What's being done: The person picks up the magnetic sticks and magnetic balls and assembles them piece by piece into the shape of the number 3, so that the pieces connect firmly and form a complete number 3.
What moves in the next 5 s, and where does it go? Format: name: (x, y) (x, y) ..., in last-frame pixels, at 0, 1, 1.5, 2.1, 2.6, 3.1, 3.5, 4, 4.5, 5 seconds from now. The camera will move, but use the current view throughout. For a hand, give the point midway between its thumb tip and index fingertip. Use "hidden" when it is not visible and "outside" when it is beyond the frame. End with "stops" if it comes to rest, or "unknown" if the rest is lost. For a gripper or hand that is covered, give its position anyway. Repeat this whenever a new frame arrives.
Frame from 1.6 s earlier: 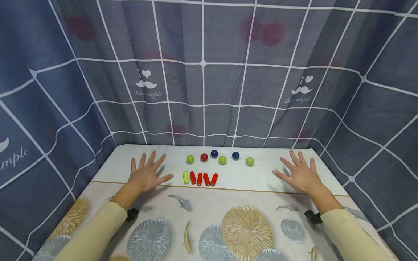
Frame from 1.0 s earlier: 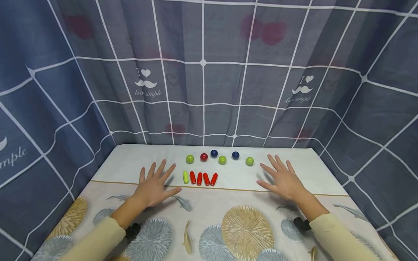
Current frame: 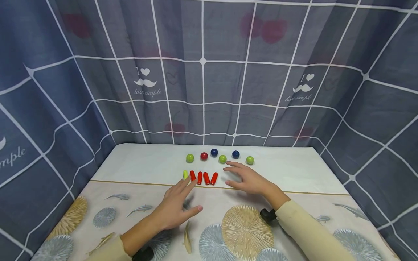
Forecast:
red magnetic stick: (214, 178) (214, 178) (214, 179) (215, 180) (219, 183) (225, 189) (223, 196) (221, 200) stops
left hand: (197, 195) (201, 203) (198, 206) (198, 202) (199, 199) (206, 198) (211, 200) (215, 205) stops
right hand: (224, 178) (213, 179) (213, 179) (215, 181) (220, 185) (226, 192) (226, 199) (223, 205) (223, 205) (230, 194)

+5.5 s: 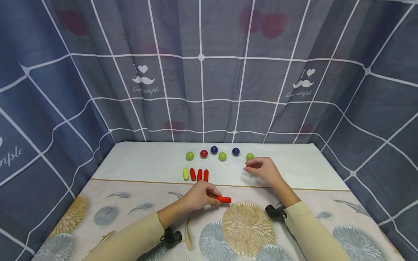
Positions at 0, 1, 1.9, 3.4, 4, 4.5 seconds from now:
green magnetic ball: (250, 157) (250, 157) (250, 157) (246, 188) (240, 203) (239, 204)
right hand: (244, 168) (250, 155) (249, 157) (245, 190) (240, 206) (238, 207)

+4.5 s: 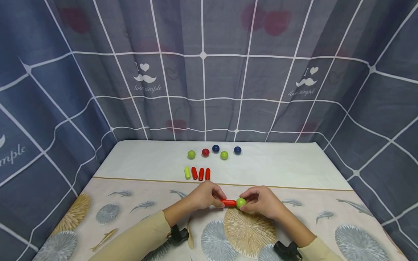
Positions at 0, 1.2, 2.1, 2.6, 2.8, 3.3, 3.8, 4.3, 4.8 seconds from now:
green magnetic ball: (191, 154) (191, 154) (192, 155) (191, 154) (191, 154) (195, 154) (203, 162) (210, 177) (212, 190)
left hand: (224, 207) (192, 154) (190, 154) (191, 154) (191, 155) (194, 155) (203, 163) (210, 180) (213, 193)

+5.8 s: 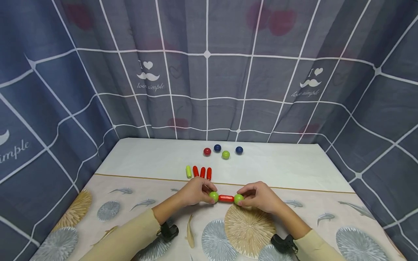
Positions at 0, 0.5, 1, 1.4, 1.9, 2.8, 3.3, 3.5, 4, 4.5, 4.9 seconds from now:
left hand: (214, 200) (222, 202) (224, 202) (224, 203) (222, 204) stops
right hand: (237, 202) (239, 198) (241, 192) (238, 183) (228, 177) (212, 172) (208, 171) stops

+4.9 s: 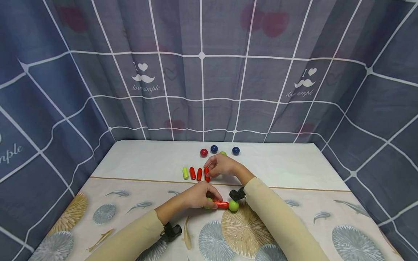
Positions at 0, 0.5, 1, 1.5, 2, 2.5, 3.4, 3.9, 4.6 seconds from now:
red magnetic stick: (207, 175) (214, 172) (223, 173) (230, 176) (233, 184) (235, 192) stops
left hand: (218, 208) (218, 208) (223, 207) (228, 207) stops
right hand: (205, 174) (212, 171) (222, 172) (229, 175) (231, 183) (233, 191) (233, 191) (237, 184) (239, 152)

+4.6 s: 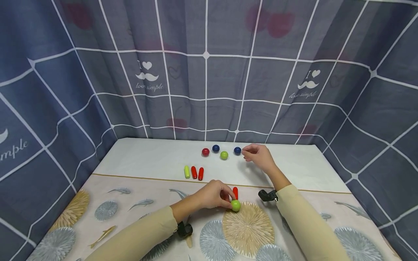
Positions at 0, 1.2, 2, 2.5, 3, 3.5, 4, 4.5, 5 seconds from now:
dark blue magnetic ball: (237, 151) (237, 151) (237, 151) (237, 157) (237, 167) (240, 176) (239, 181) stops
right hand: (241, 152) (241, 150) (236, 151) (235, 157) (236, 167) (239, 176) (239, 182) stops

